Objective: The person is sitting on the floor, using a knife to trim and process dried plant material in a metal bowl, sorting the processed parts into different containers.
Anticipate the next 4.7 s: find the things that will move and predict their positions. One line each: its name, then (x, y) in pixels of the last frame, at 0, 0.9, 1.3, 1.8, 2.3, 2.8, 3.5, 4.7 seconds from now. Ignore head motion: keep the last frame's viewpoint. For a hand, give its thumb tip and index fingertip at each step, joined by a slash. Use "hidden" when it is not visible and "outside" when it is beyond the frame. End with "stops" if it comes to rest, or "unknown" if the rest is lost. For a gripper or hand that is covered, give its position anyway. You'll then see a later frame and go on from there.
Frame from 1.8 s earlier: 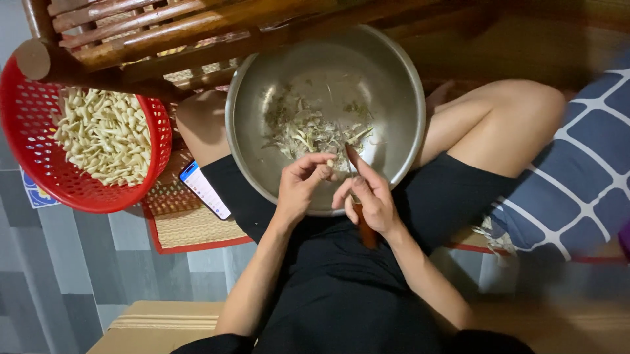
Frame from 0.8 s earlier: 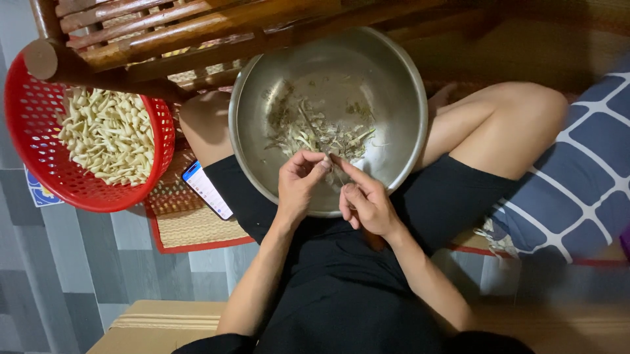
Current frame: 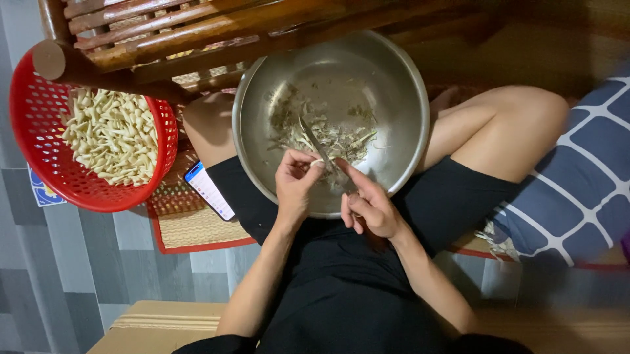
wooden-handled kitchen knife: (337, 177) (332, 179) (330, 177) (329, 176) (329, 176) (331, 174) (347, 165) (345, 179)
left hand: (324, 163)/(312, 161) (327, 166)/(322, 170) (328, 165)/(321, 170) (323, 166)/(319, 170) (329, 165)/(323, 172) (333, 170)/(323, 176) (327, 161)/(326, 158) (334, 167)/(334, 167)
right hand: (348, 196)/(337, 158) (345, 200)/(334, 164) (345, 197)/(334, 162) (341, 196)/(333, 159) (341, 195)/(332, 161) (342, 193)/(335, 169) (356, 181)/(351, 150) (357, 184)/(337, 159)

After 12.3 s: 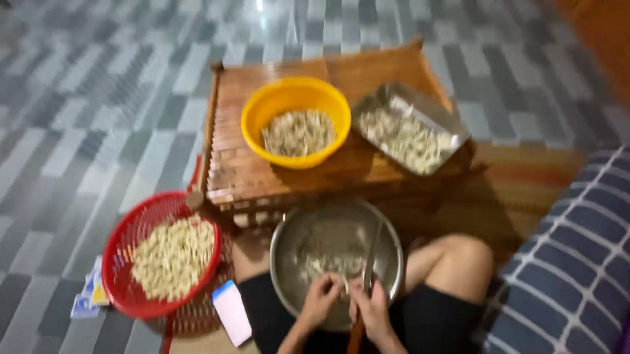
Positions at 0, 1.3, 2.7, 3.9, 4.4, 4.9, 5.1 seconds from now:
wooden-handled kitchen knife: (367, 283) (369, 271) (364, 271) (343, 280) (339, 280) stops
small pale shallot bulb: (345, 285) (343, 275) (339, 274) (330, 264) stops
left hand: (340, 280)/(342, 284) (342, 282)/(339, 283) (334, 275)/(334, 272) (330, 268)/(323, 270) (330, 268)/(326, 268) (332, 278)/(330, 262) (332, 274)/(330, 259)
right hand: (354, 287)/(362, 264) (351, 278)/(365, 256) (352, 273)/(358, 255) (347, 282)/(339, 260) stops

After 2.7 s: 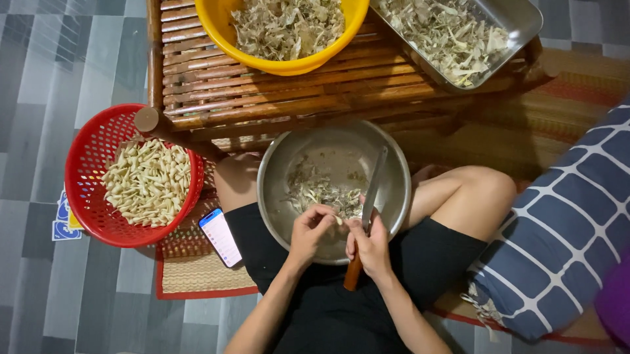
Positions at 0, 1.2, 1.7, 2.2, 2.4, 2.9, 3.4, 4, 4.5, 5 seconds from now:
wooden-handled kitchen knife: (366, 216) (343, 228) (339, 227) (338, 225) (338, 225) (336, 226) (338, 226) (342, 226) (349, 223) (335, 225)
small pale shallot bulb: (339, 219) (329, 209) (330, 208) (329, 212) (328, 212) (326, 211) (326, 212) (330, 211) (329, 207) (322, 211)
left hand: (333, 219)/(333, 216) (329, 214)/(321, 215) (329, 214)/(324, 214) (330, 222)/(328, 205) (331, 220)/(328, 203) (328, 218)/(325, 200) (328, 221)/(325, 205) (323, 216)/(323, 214) (320, 210)/(321, 209) (324, 216)/(323, 214)
right hand: (354, 219)/(361, 198) (347, 231)/(339, 205) (347, 231)/(339, 204) (345, 234)/(335, 206) (345, 233)/(336, 205) (343, 238)/(333, 212) (344, 236)/(336, 215) (348, 231)/(338, 208) (349, 232)/(347, 202) (339, 236)/(336, 211)

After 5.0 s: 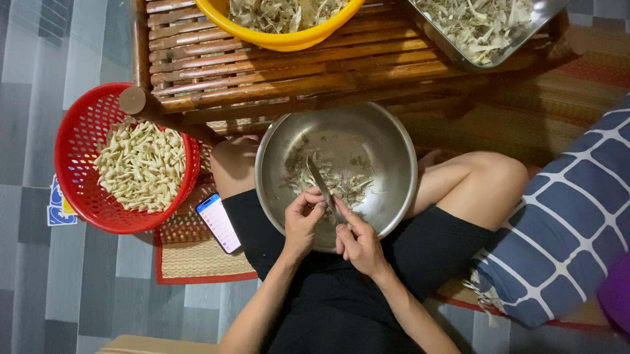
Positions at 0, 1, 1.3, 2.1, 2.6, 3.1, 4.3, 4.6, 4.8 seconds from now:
wooden-handled kitchen knife: (336, 213) (337, 213) (349, 208) (350, 212) (339, 212) (376, 197) (376, 195) (373, 195) (369, 196)
small pale shallot bulb: (323, 200) (326, 200) (328, 198) (331, 197) (323, 197) (346, 211) stops
left hand: (325, 204)/(324, 202) (326, 205)/(325, 204) (325, 202)/(324, 203) (324, 200)/(323, 199) (328, 202)/(322, 192) (341, 212)/(343, 209) (334, 206)/(339, 204) (342, 210)/(345, 208) (344, 214)/(346, 213)
right hand: (341, 226)/(337, 199) (342, 225)/(339, 197) (351, 223)/(352, 195) (349, 224)/(347, 191) (346, 228)/(338, 198) (348, 210)/(368, 179) (356, 208)/(359, 207) (351, 204)/(360, 206) (346, 209)/(356, 208)

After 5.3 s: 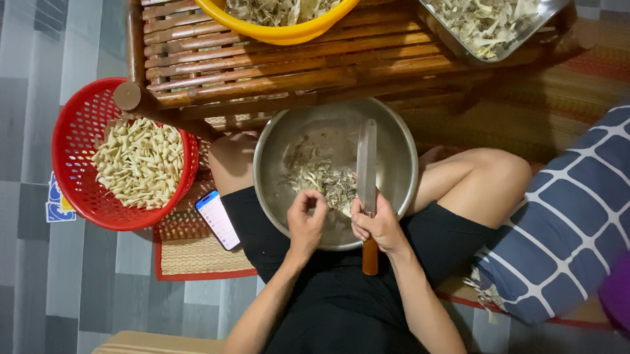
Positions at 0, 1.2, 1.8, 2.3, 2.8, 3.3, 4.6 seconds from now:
wooden-handled kitchen knife: (368, 196) (380, 191) (382, 191) (376, 191) (377, 192) (384, 191) (389, 191)
left hand: (324, 201)/(325, 200) (345, 213)/(346, 210) (346, 215)/(348, 211) (347, 222)/(345, 218) (343, 217)/(343, 214) (345, 215)/(346, 206) (344, 211)/(349, 203)
right hand: (345, 214)/(356, 207) (350, 202)/(366, 191) (352, 203)/(365, 199) (345, 208)/(358, 202) (349, 207)/(361, 198) (355, 204)/(370, 196) (362, 197)/(373, 190)

